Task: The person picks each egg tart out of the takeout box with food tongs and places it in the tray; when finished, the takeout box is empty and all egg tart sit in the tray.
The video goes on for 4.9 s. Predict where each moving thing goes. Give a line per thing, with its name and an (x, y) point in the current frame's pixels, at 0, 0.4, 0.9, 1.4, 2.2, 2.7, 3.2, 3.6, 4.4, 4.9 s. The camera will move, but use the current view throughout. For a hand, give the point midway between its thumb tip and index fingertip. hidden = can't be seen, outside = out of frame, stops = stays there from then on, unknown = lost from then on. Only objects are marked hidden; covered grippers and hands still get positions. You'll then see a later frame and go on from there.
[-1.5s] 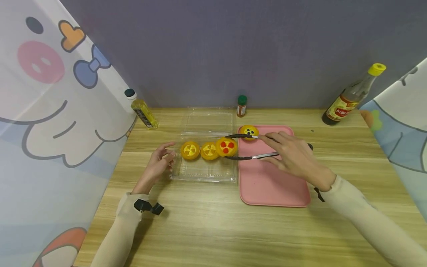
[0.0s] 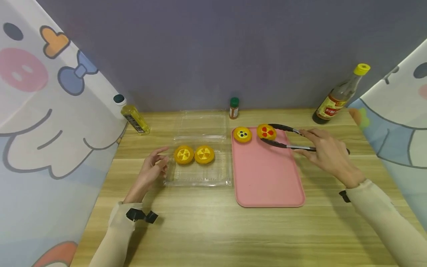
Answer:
metal food tongs with black tips: (298, 140) (299, 141) (299, 141) (298, 140) (278, 142) (260, 146) (245, 152) (238, 155) (232, 154) (231, 157)
right hand: (301, 143) (303, 143) (302, 144) (301, 143) (281, 144) (263, 150) (245, 156) (235, 157) (229, 157) (229, 161)

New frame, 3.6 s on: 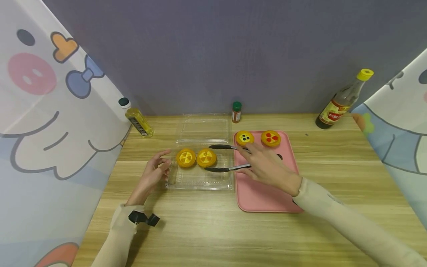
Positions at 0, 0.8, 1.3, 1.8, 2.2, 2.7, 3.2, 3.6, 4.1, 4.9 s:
metal food tongs with black tips: (240, 159) (234, 158) (233, 161) (231, 161) (230, 162) (231, 162) (238, 158) (253, 154) (273, 155) (274, 161)
egg tart with yellow topping: (207, 158) (207, 159) (207, 164) (206, 164) (206, 164) (206, 164) (210, 158) (223, 150) (242, 148) (246, 158)
right hand: (237, 161) (231, 160) (231, 165) (228, 164) (228, 164) (229, 165) (238, 161) (252, 158) (275, 160) (275, 166)

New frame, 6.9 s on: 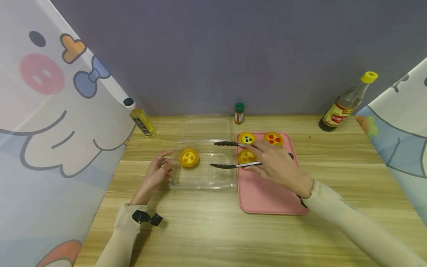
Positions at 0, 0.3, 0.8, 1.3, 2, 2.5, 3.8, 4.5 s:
metal food tongs with black tips: (246, 155) (236, 156) (221, 155) (215, 155) (217, 161) (215, 161) (232, 164) (259, 161)
egg tart with yellow topping: (189, 158) (189, 158) (189, 158) (190, 159) (192, 166) (192, 166) (207, 166) (229, 157)
right hand: (246, 159) (234, 159) (216, 158) (211, 157) (213, 164) (211, 164) (231, 167) (258, 163)

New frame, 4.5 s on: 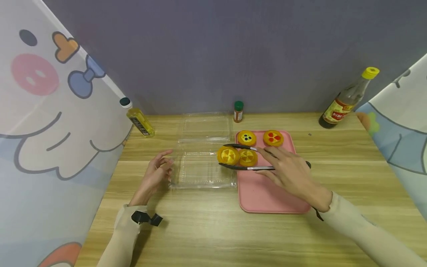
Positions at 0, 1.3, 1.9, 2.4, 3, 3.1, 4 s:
metal food tongs with black tips: (259, 159) (300, 159) (303, 166) (302, 167) (307, 164) (309, 162) (338, 157)
egg tart with yellow topping: (228, 156) (270, 150) (273, 159) stops
right hand: (258, 162) (304, 164) (307, 171) (307, 172) (311, 170) (313, 168) (342, 158)

